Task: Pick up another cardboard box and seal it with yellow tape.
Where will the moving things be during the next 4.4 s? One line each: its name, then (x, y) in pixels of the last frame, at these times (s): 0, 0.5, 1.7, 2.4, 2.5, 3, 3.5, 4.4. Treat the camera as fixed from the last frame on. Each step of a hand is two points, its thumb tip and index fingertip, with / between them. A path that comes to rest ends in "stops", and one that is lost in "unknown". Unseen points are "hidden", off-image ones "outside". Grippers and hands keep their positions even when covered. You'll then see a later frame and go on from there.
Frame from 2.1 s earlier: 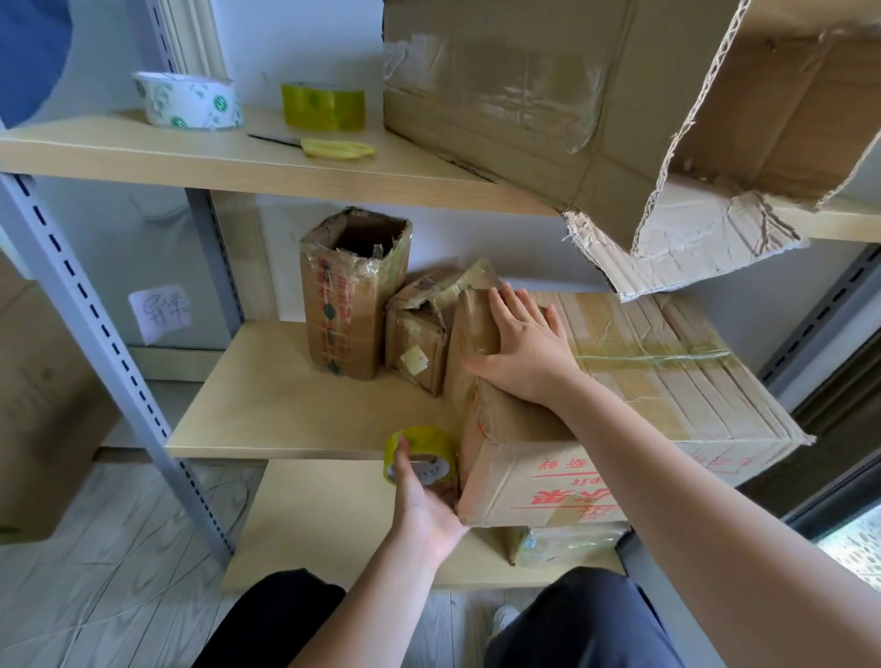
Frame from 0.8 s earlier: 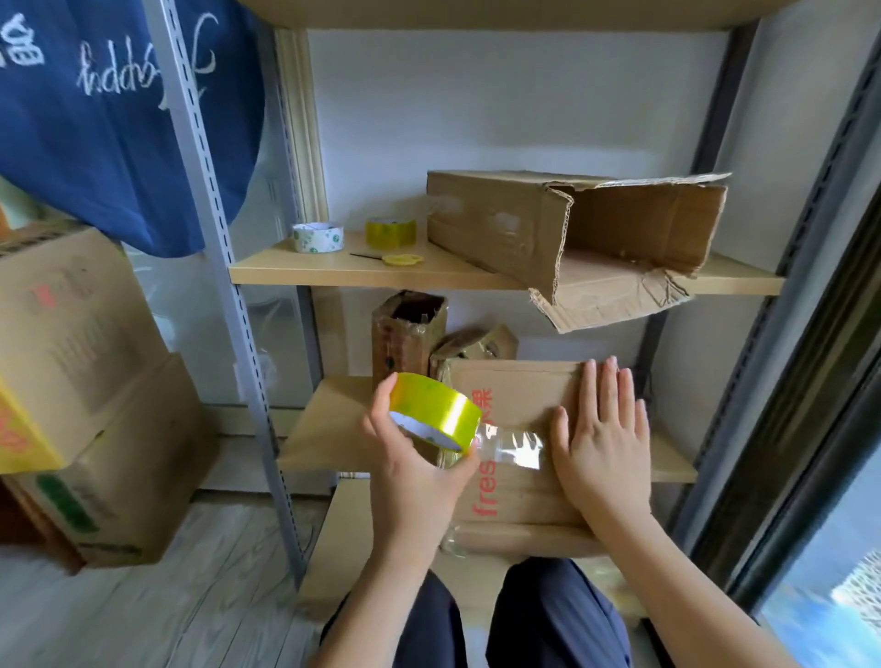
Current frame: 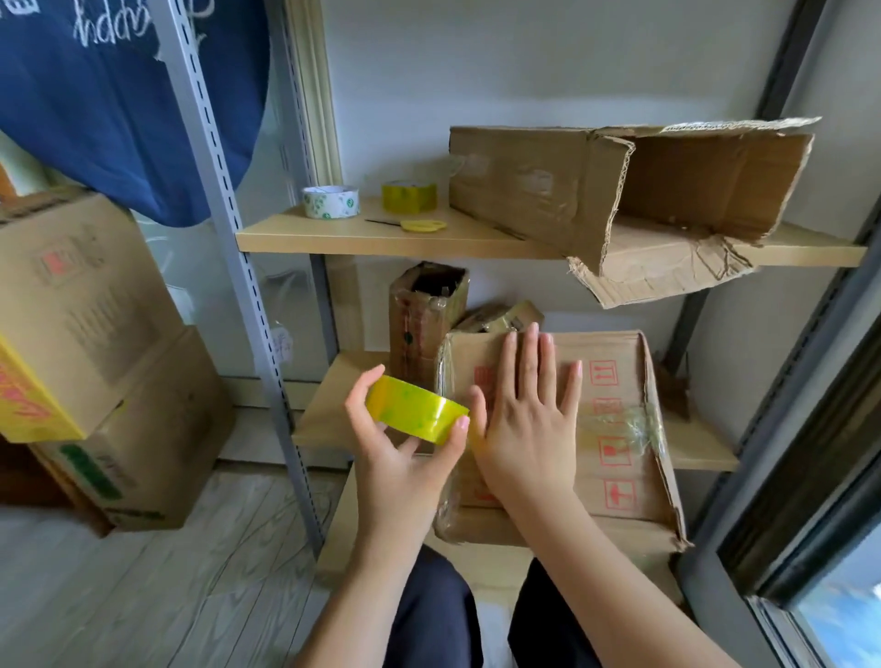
cardboard box with red lettering: (564, 438) (577, 426) (652, 422) (687, 425) (694, 423) (682, 409) (687, 415) (611, 426)
yellow tape roll: (416, 409) (416, 421) (574, 404) (559, 448) (572, 450) (487, 435) (515, 480) (470, 451)
left hand: (463, 425)/(389, 371) (432, 411)/(390, 387) (602, 417)/(559, 402) (560, 400)/(543, 446) (577, 407)/(558, 435) (525, 412)/(481, 433) (557, 457)/(525, 472) (511, 426)/(503, 415)
right hand: (474, 388)/(517, 338) (507, 380)/(520, 332) (647, 382)/(706, 357) (753, 371)/(754, 368) (761, 366)/(761, 370) (738, 338)/(755, 355) (749, 344)/(762, 354) (673, 375)/(742, 369)

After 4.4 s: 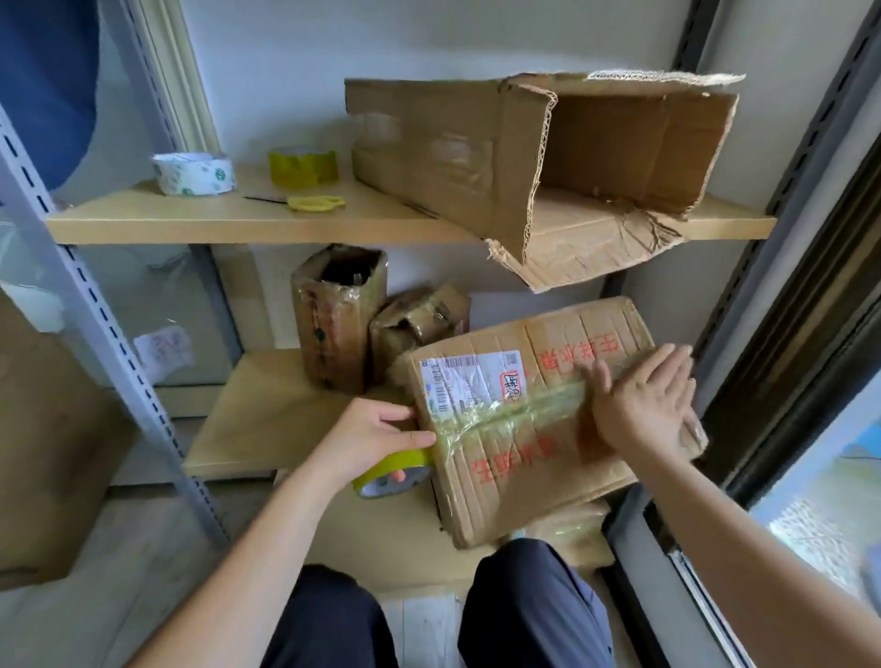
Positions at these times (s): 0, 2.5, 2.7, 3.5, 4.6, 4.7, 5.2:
cardboard box with red lettering: (544, 420) (499, 348) stops
yellow tape roll: (392, 471) (456, 402) (453, 414) (448, 430) stops
yellow-handled scissors: (303, 202) (263, 234) (430, 319) (525, 409) (502, 398) stops
left hand: (437, 438)/(428, 422) (456, 364)/(447, 365) (472, 355)/(471, 365) (466, 393)/(475, 395) (460, 390)/(469, 394) stops
right hand: (603, 362)/(668, 349) (297, 243)/(333, 242) (424, 346)/(446, 348) (502, 409)/(559, 449) (486, 398)/(519, 429) (491, 400)/(520, 432) (479, 396)/(521, 430)

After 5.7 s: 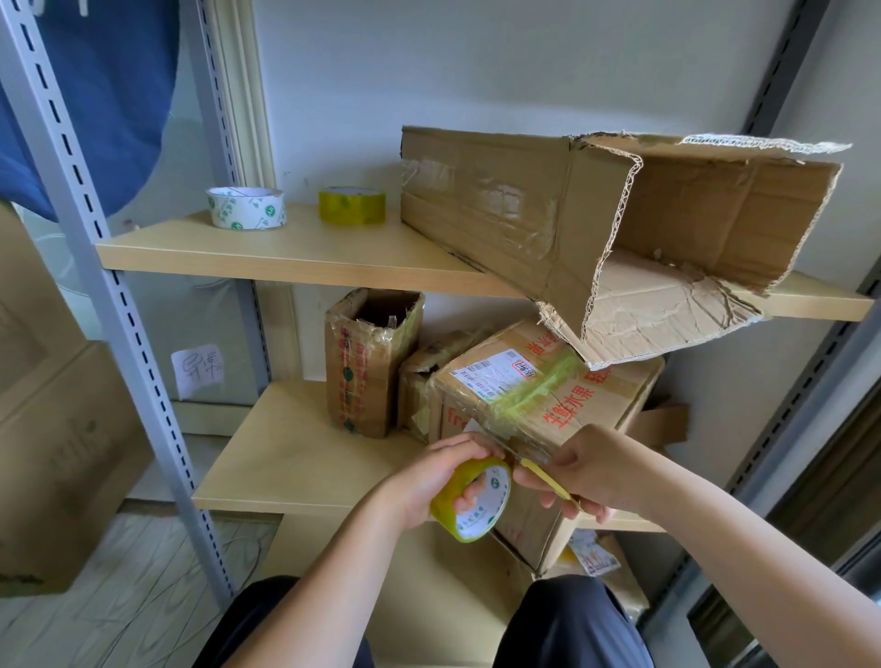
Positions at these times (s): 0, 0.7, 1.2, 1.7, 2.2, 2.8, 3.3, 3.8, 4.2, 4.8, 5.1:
yellow tape roll: (471, 497) (472, 499) (465, 526) (415, 527) (415, 524) (429, 515) (406, 486) (261, 375) (212, 349) (227, 349) (230, 342)
yellow-handled scissors: (531, 468) (538, 472) (535, 461) (507, 514) (522, 428) (542, 387) (551, 397) stops
left hand: (487, 454)/(497, 461) (486, 454)/(497, 463) (489, 482)/(499, 491) (422, 483)/(435, 490) (423, 481)/(435, 486) (438, 472)/(450, 476) (403, 438)/(422, 444) (267, 312)/(288, 313) (223, 261)/(231, 312) (226, 266)/(253, 309) (210, 253)/(260, 298)
right hand: (503, 471)/(547, 508) (507, 471)/(552, 507) (508, 456)/(536, 494) (502, 530)/(493, 546) (520, 436)/(549, 458) (497, 421)/(515, 425) (406, 425)/(418, 420) (287, 310)/(278, 296) (244, 233)/(247, 244) (204, 229)/(241, 224) (205, 235)/(224, 234)

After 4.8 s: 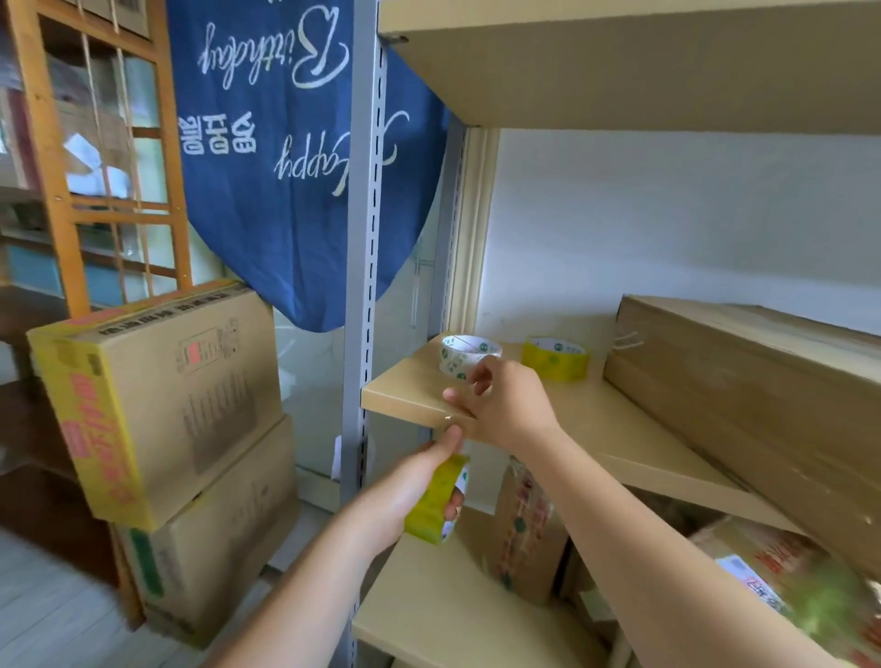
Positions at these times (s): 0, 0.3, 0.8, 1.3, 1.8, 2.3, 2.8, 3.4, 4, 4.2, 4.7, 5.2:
cardboard box with red lettering: (785, 592) (785, 592) (785, 592) (785, 592) (785, 592) (785, 592) outside outside outside outside outside outside
yellow tape roll: (438, 497) (440, 490) (438, 480) stops
left hand: (461, 425)/(467, 462) (450, 411)/(476, 453) (461, 616)/(468, 632) outside outside (540, 582)/(532, 570) (676, 570)/(642, 536) outside outside outside outside outside
right hand: (445, 385)/(471, 380) (446, 391)/(459, 390) (784, 609)/(781, 589) outside outside (627, 667)/(612, 664) (858, 660)/outside outside outside outside outside outside

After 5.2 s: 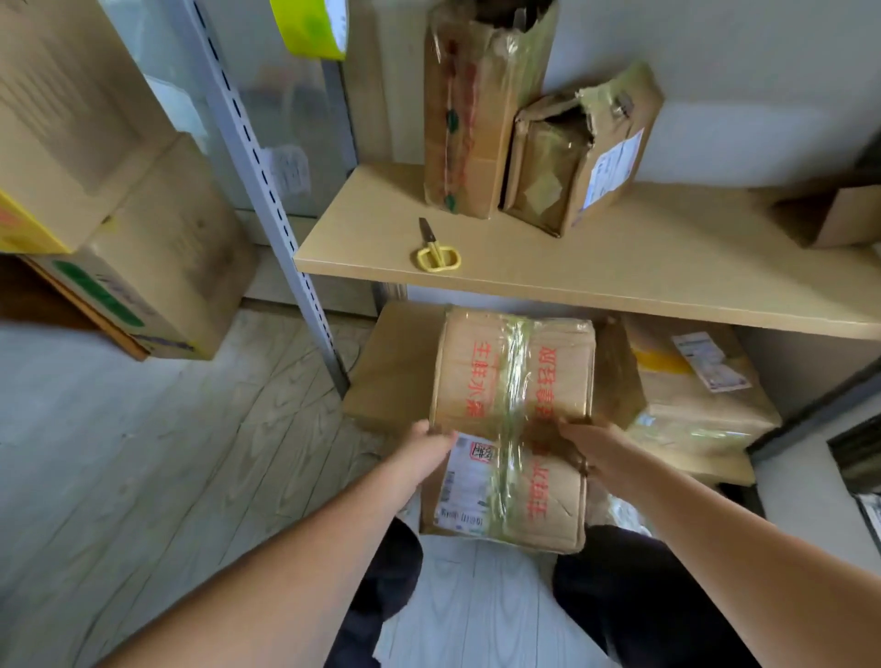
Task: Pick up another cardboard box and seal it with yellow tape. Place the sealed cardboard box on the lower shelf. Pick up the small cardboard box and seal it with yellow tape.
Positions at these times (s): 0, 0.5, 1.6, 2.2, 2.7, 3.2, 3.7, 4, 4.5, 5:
cardboard box with red lettering: (509, 430) (495, 393) (563, 376) (560, 366) (568, 332) stops
small worn cardboard box: (578, 154) (578, 154) (578, 154) (578, 154) (578, 154) (578, 154) (578, 154) (589, 135) (604, 212) (629, 304)
left hand: (455, 429)/(450, 430) (443, 409)/(427, 421) (510, 373)/(502, 362) (498, 363)/(481, 351) (422, 237)/(427, 232) (481, 20)/outside (497, 103)/(500, 78) (534, 141)/(539, 114) (631, 157)/(555, 108) (623, 198)/(587, 173)
right hand: (552, 424)/(551, 431) (537, 425)/(547, 448) (629, 388)/(624, 389) (614, 387)/(613, 395) (515, 238)/(520, 228) (598, 7)/outside (582, 123)/(606, 52) (583, 125)/(600, 103) (721, 149)/(723, 129) (696, 241)/(728, 191)

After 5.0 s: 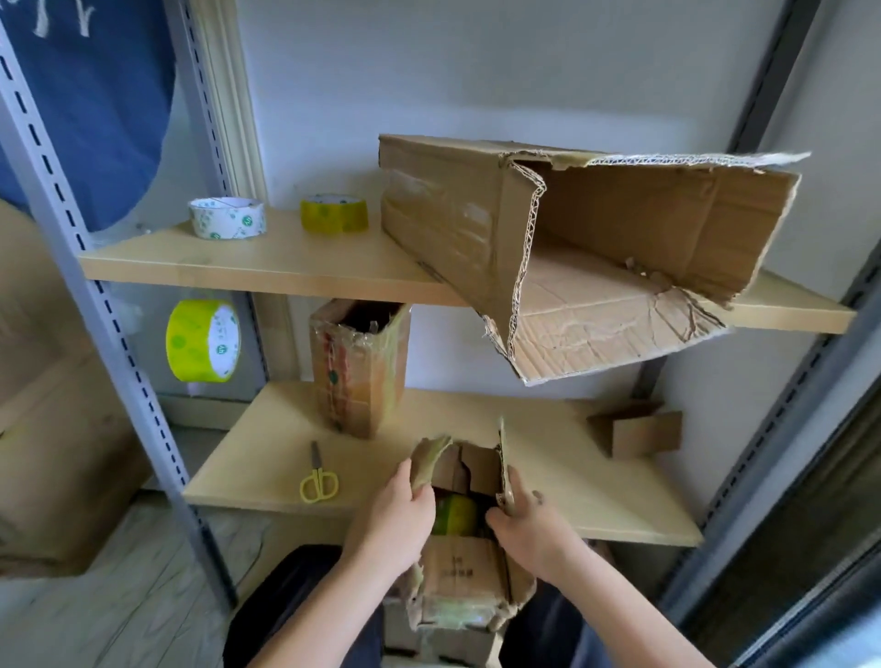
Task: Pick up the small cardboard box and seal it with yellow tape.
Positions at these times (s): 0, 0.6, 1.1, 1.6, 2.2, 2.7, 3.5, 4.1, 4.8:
small worn cardboard box: (461, 537) (466, 542) (444, 592) (452, 567) (453, 551) (466, 554) (465, 553) (463, 554) (461, 543)
left hand: (427, 476)/(412, 445) (444, 521)/(424, 444) (418, 509)/(427, 483) (413, 474)/(416, 485) (415, 464)/(405, 453) (460, 490)/(438, 426) (449, 486)/(424, 437) (463, 487)/(443, 441) (472, 430)/(451, 447)
right hand: (485, 501)/(512, 453) (437, 569)/(477, 510) (453, 528)/(464, 493) (471, 482)/(466, 464) (474, 455)/(456, 429) (461, 449)/(446, 441) (476, 455)/(458, 443) (467, 454)/(460, 453) (482, 451)/(495, 430)

